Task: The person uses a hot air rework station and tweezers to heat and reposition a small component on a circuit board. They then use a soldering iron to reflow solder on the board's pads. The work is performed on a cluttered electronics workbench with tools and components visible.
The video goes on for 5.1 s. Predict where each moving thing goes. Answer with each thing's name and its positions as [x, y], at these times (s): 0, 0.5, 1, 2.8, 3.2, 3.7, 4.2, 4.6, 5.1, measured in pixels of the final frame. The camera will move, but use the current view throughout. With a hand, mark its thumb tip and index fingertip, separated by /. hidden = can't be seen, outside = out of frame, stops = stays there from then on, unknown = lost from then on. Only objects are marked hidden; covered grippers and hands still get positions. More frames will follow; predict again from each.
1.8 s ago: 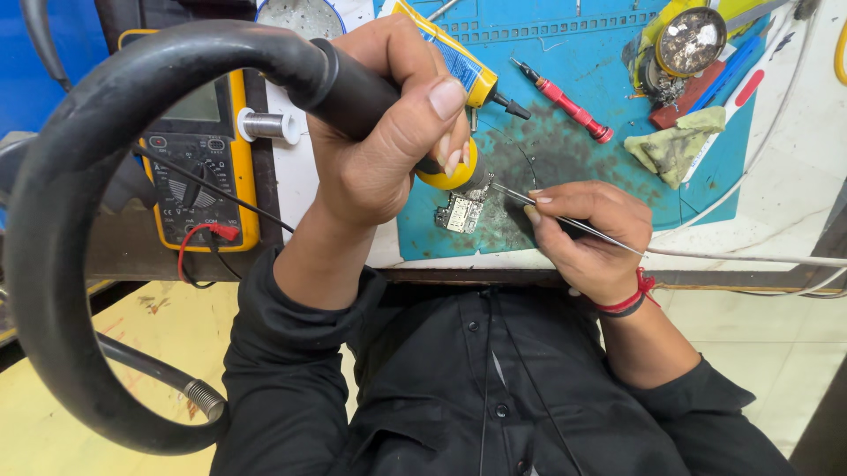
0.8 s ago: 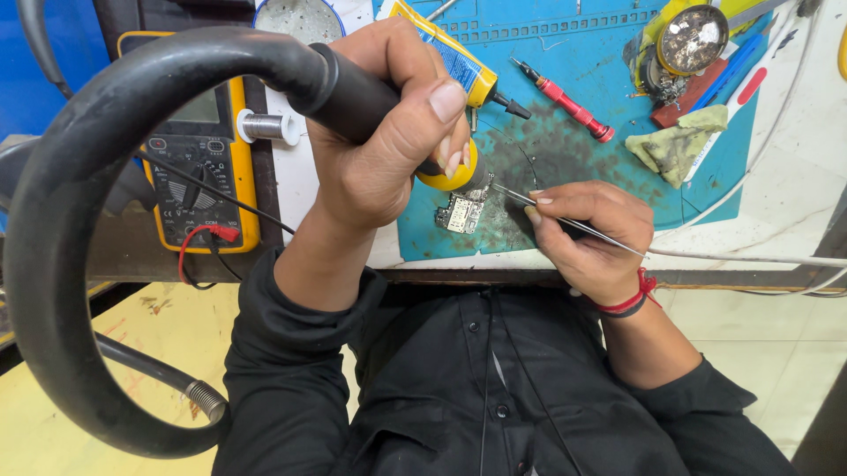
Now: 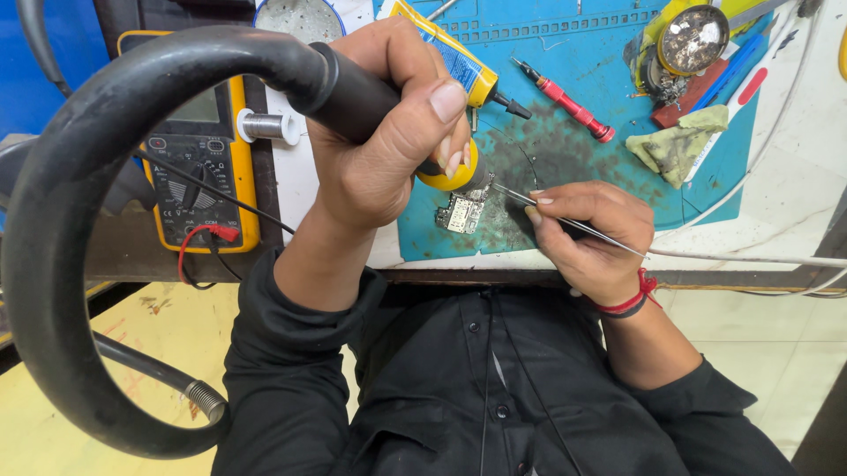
hot air gun with black handle, yellow collar and hose: [377, 111] [369, 114] [375, 117] hidden [382, 118] hidden hidden hidden [394, 129]

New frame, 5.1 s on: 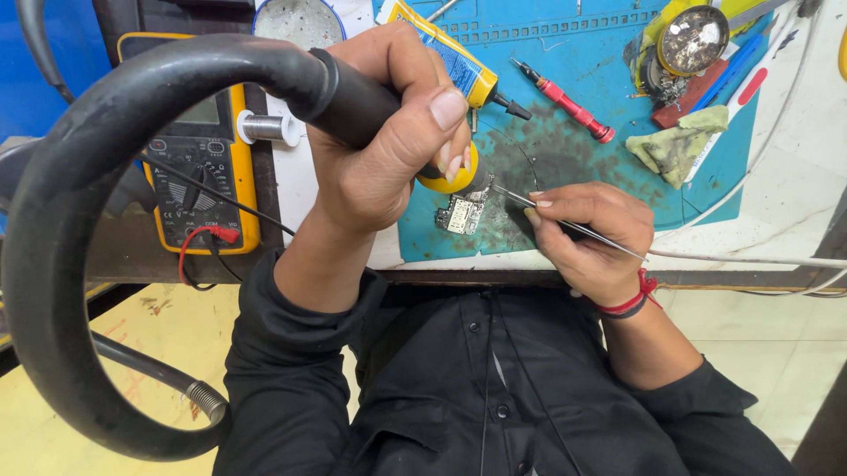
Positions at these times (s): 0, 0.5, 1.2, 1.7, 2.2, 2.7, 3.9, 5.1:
hot air gun with black handle, yellow collar and hose: [377, 116] [401, 123] [444, 121] [463, 123] [456, 130] hidden [303, 300] outside
metal tweezers: [568, 221] [582, 224] [608, 225] [619, 227] [617, 230] hidden [604, 255] hidden
small blue dish with white interior: [299, 21] [299, 21] [299, 21] [299, 21] [299, 21] [299, 21] [299, 21] [299, 123]
left hand: [458, 98]/[421, 129] [482, 102]/[443, 138] [528, 102]/[484, 139] [547, 102]/[501, 140] [539, 111]/[494, 147] unknown
right hand: [538, 211]/[547, 206] [550, 214]/[560, 209] [575, 215]/[585, 210] [585, 216]/[596, 211] [583, 221]/[595, 214] unknown

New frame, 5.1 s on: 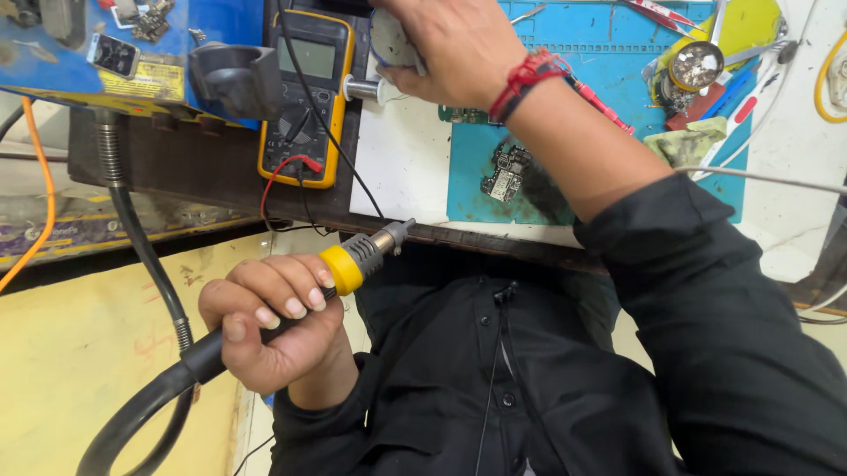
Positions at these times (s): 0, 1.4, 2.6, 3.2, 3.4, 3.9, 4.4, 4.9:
hot air gun with black handle, yellow collar and hose: [291, 303] [450, 160] [430, 168] [437, 169] [438, 172] [446, 168] [473, 119] [494, 92]
metal tweezers: hidden [678, 146] [641, 150] [649, 152] [649, 153] [653, 144] [637, 148] [624, 139]
small blue dish with white interior: [394, 40] [664, 35] stops
left hand: [234, 316]/[267, 321] [438, 153]/[431, 180] [416, 162]/[410, 183] [425, 163]/[418, 184] [424, 165]/[418, 186] [431, 159]/[424, 178] [466, 102]/[456, 133] [506, 61]/[502, 91]
right hand: [391, 72]/outside [668, 154]/[679, 129] [627, 150]/[640, 134] [632, 151]/[645, 135] [634, 153]/[646, 137] [639, 144]/[651, 128] [617, 143]/[626, 134] [597, 133]/[610, 124]

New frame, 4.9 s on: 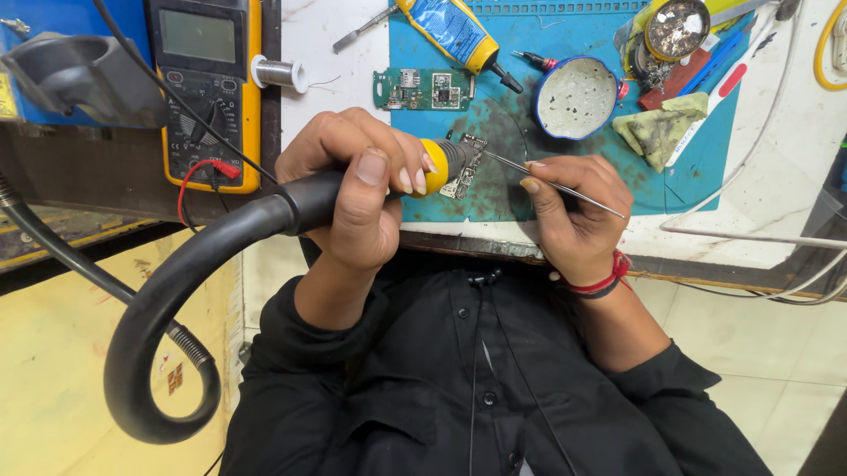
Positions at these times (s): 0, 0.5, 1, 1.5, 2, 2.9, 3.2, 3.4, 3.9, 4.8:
hot air gun with black handle, yellow collar and hose: [364, 185] [367, 185] [370, 184] [369, 183] [373, 187] [394, 161] [513, 117] [531, 104] [533, 84] [432, 72]
metal tweezers: [553, 184] [550, 184] [550, 187] [547, 183] [547, 181] [554, 181] [576, 192] [575, 192] [569, 189] [551, 182]
left hand: [371, 153]/[379, 177] [376, 157]/[384, 177] [380, 156]/[384, 169] [380, 158]/[384, 177] [385, 164]/[385, 183] [450, 127]/[434, 149] [611, 99]/[546, 117] [635, 91]/[557, 100] [637, 79]/[578, 89] [526, 47]/[473, 95]

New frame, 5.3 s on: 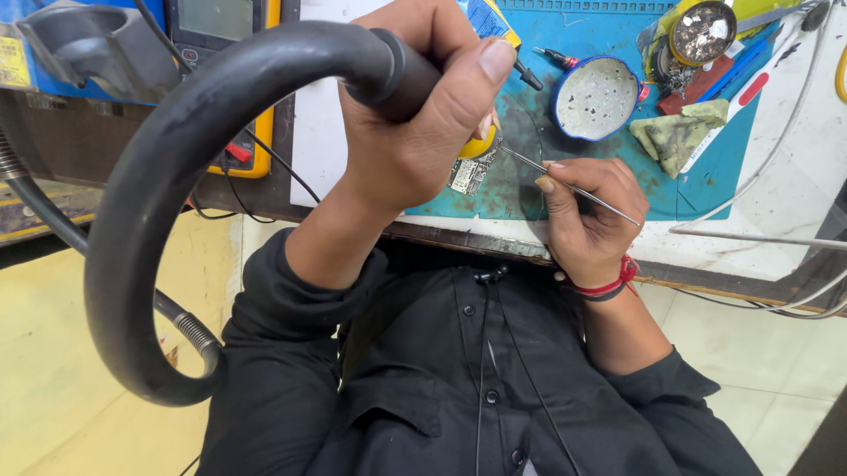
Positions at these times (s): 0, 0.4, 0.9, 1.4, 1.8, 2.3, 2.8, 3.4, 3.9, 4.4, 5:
hot air gun with black handle, yellow collar and hose: [423, 95] [418, 100] [413, 103] [410, 109] [410, 111] [409, 114] [408, 116] stops
left hand: [499, 52]/[468, 104] [493, 59]/[459, 109] [486, 63]/[457, 112] [484, 67]/[451, 115] [480, 72]/[453, 116] [478, 75]/[455, 116] [477, 78]/[455, 118] stops

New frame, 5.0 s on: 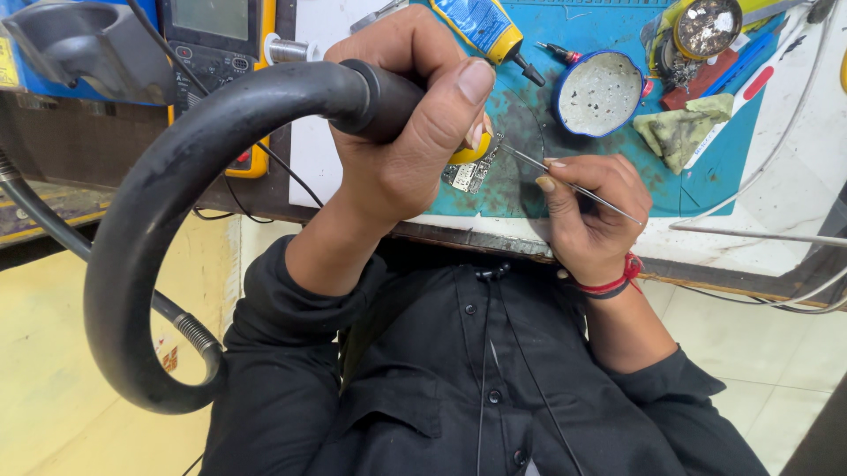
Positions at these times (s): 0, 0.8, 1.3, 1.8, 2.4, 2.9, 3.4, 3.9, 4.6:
hot air gun with black handle, yellow collar and hose: [406, 111] [405, 112] [404, 112] [400, 115] [400, 123] [400, 122] [361, 168] outside [113, 111]
right hand: [539, 172]/[555, 170] [539, 171]/[555, 169] [539, 171]/[556, 169] [539, 171]/[556, 169] [536, 177]/[555, 172] [538, 177]/[556, 175] [545, 178]/[566, 174] [550, 181]/[568, 174] [553, 184]/[569, 174]

